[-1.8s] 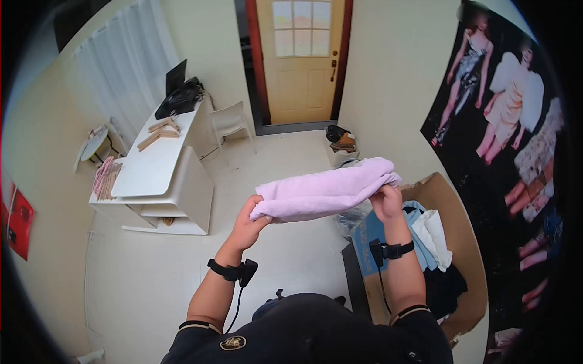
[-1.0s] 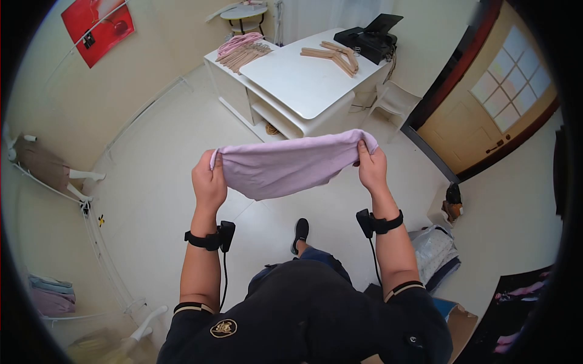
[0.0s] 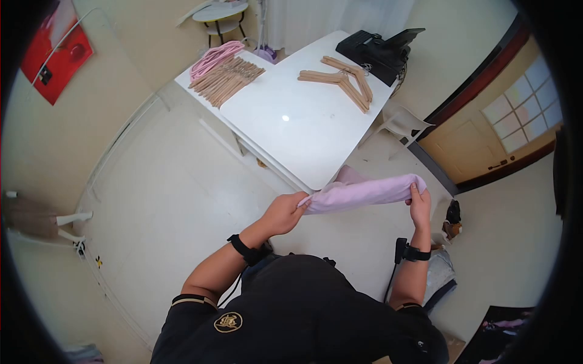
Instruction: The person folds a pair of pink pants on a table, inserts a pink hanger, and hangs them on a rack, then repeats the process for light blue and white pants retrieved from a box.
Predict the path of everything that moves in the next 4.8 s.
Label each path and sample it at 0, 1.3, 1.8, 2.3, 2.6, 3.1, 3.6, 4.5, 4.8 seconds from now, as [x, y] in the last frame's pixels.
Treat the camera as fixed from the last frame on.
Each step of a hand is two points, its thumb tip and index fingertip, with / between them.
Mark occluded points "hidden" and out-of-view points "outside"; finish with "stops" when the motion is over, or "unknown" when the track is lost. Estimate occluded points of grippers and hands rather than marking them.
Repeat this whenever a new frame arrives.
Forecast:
pink pants: [363, 192] [291, 115] [298, 129] [309, 132] [310, 131] [315, 118] [316, 110] [281, 111] [302, 116]
left hand: [307, 201]/[307, 201] [272, 92]/[274, 87] [268, 138]/[277, 123] [275, 128]/[284, 117] [300, 124]/[305, 117] [312, 125]/[314, 118] [313, 114]/[313, 110] [220, 43]/[223, 43] [246, 54]/[250, 52]
right hand: [413, 182]/[408, 182] [272, 137]/[285, 129] [305, 165]/[320, 154] [349, 159]/[357, 169] [343, 153]/[344, 156] [314, 126]/[318, 124] [301, 121]/[305, 112] [347, 192]/[350, 191] [386, 214]/[386, 213]

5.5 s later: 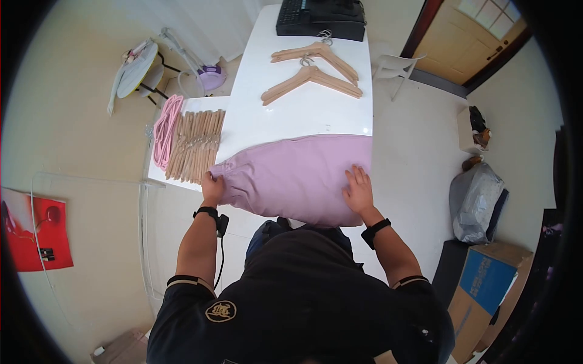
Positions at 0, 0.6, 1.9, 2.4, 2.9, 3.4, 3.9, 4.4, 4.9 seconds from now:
pink pants: [296, 178] [282, 173] [270, 173] [293, 165] stops
pink plastic hanger: hidden hidden [167, 132] [167, 132] [167, 132] [166, 131] [157, 127] [143, 145] [141, 174]
left hand: [221, 176]/[213, 172] [240, 184]/[239, 166] [209, 196]/[213, 183] [154, 193]/[156, 189] [148, 181]/[149, 180] [157, 167]/[157, 168] [147, 165]/[149, 167] [134, 179]/[137, 180] [135, 214]/[134, 211]
right hand: [347, 187]/[351, 170] [324, 194]/[333, 176] [314, 159]/[325, 145] [194, 98]/[200, 84] [166, 101]/[171, 92] [180, 101]/[183, 94] [172, 94]/[174, 92] [157, 117]/[158, 115] [154, 148]/[154, 145]

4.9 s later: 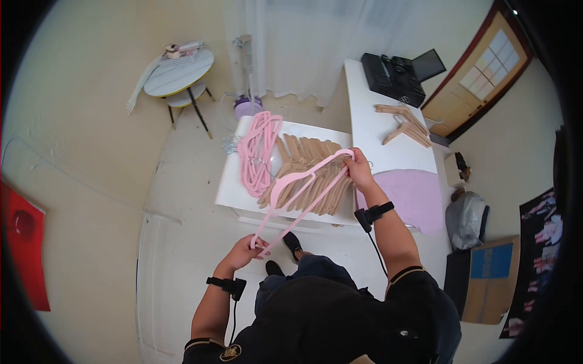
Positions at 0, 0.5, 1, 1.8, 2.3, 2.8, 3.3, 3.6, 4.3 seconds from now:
pink pants: [412, 196] [412, 196] [412, 196] [412, 196] [406, 197] [411, 199] [425, 193] [413, 192] [418, 190]
pink plastic hanger: [299, 189] [386, 233] [429, 218] [422, 192] [419, 195] [416, 197] [419, 196] [419, 199] [427, 200]
left hand: [261, 250]/[261, 246] [363, 261]/[364, 269] [429, 254]/[425, 253] [426, 203]/[423, 196] [424, 205]/[420, 198] [420, 206]/[416, 199] [423, 205]/[418, 198] [424, 206]/[419, 198] [432, 215]/[426, 197]
right hand: [346, 157]/[345, 154] [422, 209]/[423, 205] [420, 237]/[419, 229] [428, 212]/[423, 208] [435, 219]/[426, 227] [448, 212]/[442, 210] [449, 185]/[447, 185] [424, 206]/[419, 204] [433, 211]/[425, 198]

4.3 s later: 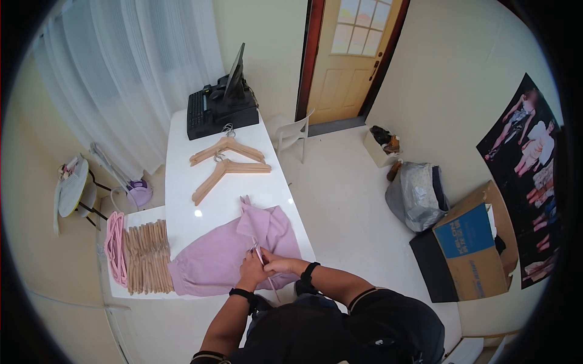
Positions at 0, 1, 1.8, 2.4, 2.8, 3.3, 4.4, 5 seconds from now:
pink pants: [239, 248] [236, 249] [230, 259] [225, 263] [221, 269] [229, 277] outside outside
pink plastic hanger: [259, 255] [267, 234] [271, 233] [278, 234] [280, 237] [277, 231] hidden hidden
left hand: [272, 270]/[257, 251] [240, 261]/[236, 258] [197, 270]/[194, 268] [178, 292]/[176, 287] [176, 304]/[172, 295] [208, 320]/[201, 320] outside outside
right hand: [265, 270]/[254, 254] [269, 237]/[273, 232] [270, 233]/[272, 232] [277, 233]/[277, 230] [278, 229]/[275, 230] [275, 222]/[269, 221] unknown

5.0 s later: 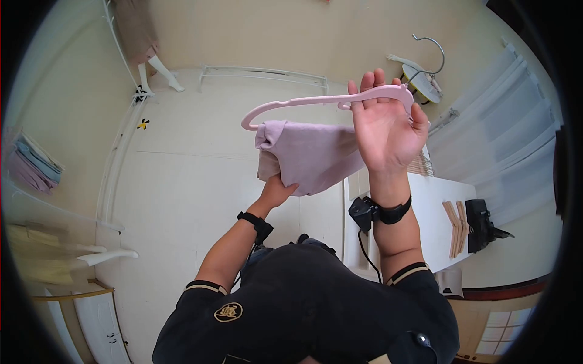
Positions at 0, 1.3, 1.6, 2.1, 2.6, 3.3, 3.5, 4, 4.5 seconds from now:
pink pants: [312, 155] [211, 118] [169, 137] [124, 145] [115, 127] [87, 107] [71, 109] [44, 116] [31, 139]
pink plastic hanger: [369, 100] [212, 75] [168, 94] [118, 127] [92, 115] [67, 100] [53, 99] [28, 113] [22, 128]
left hand: [297, 185]/[292, 174] [180, 108]/[169, 108] [127, 118]/[126, 128] [71, 140]/[70, 149] [60, 122]/[61, 129] [45, 107]/[45, 112] [33, 105]/[30, 114] unknown
right hand: [420, 105]/[400, 82] [218, 45]/[210, 42] [157, 70]/[149, 73] [122, 94]/[118, 99] [114, 61]/[110, 67] [82, 55]/[77, 58] [61, 67]/[56, 69] [32, 90]/[29, 92] [28, 104]/[25, 106]

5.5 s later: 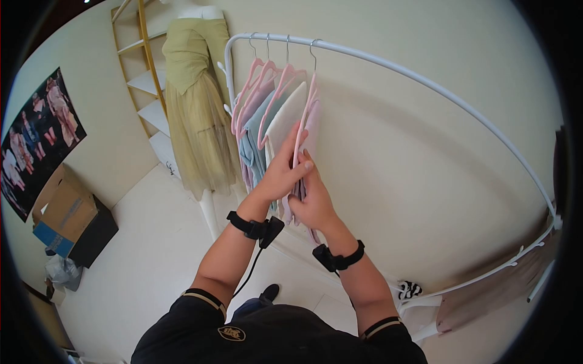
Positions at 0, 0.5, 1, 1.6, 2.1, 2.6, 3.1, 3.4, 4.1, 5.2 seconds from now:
pink pants: [308, 150] [301, 172] [301, 137] [307, 151] [307, 145] [301, 177] [301, 177] [301, 177] hidden hidden
left hand: [307, 160]/[300, 124] [278, 153]/[279, 128] [295, 151]/[290, 125] [305, 162]/[301, 134] [305, 176]/[289, 150] [241, 261]/[240, 253] [177, 337]/[180, 340] [179, 345]/[183, 347] [111, 288]/[114, 291] [80, 260]/[83, 264]
right hand: [295, 194]/[302, 155] [303, 148]/[316, 129] [295, 118]/[303, 101] [306, 127]/[313, 107] [305, 146]/[309, 132] [302, 248]/[303, 243] [228, 269]/[233, 269] [188, 259]/[193, 260] [138, 224]/[141, 226] [106, 199]/[107, 200]

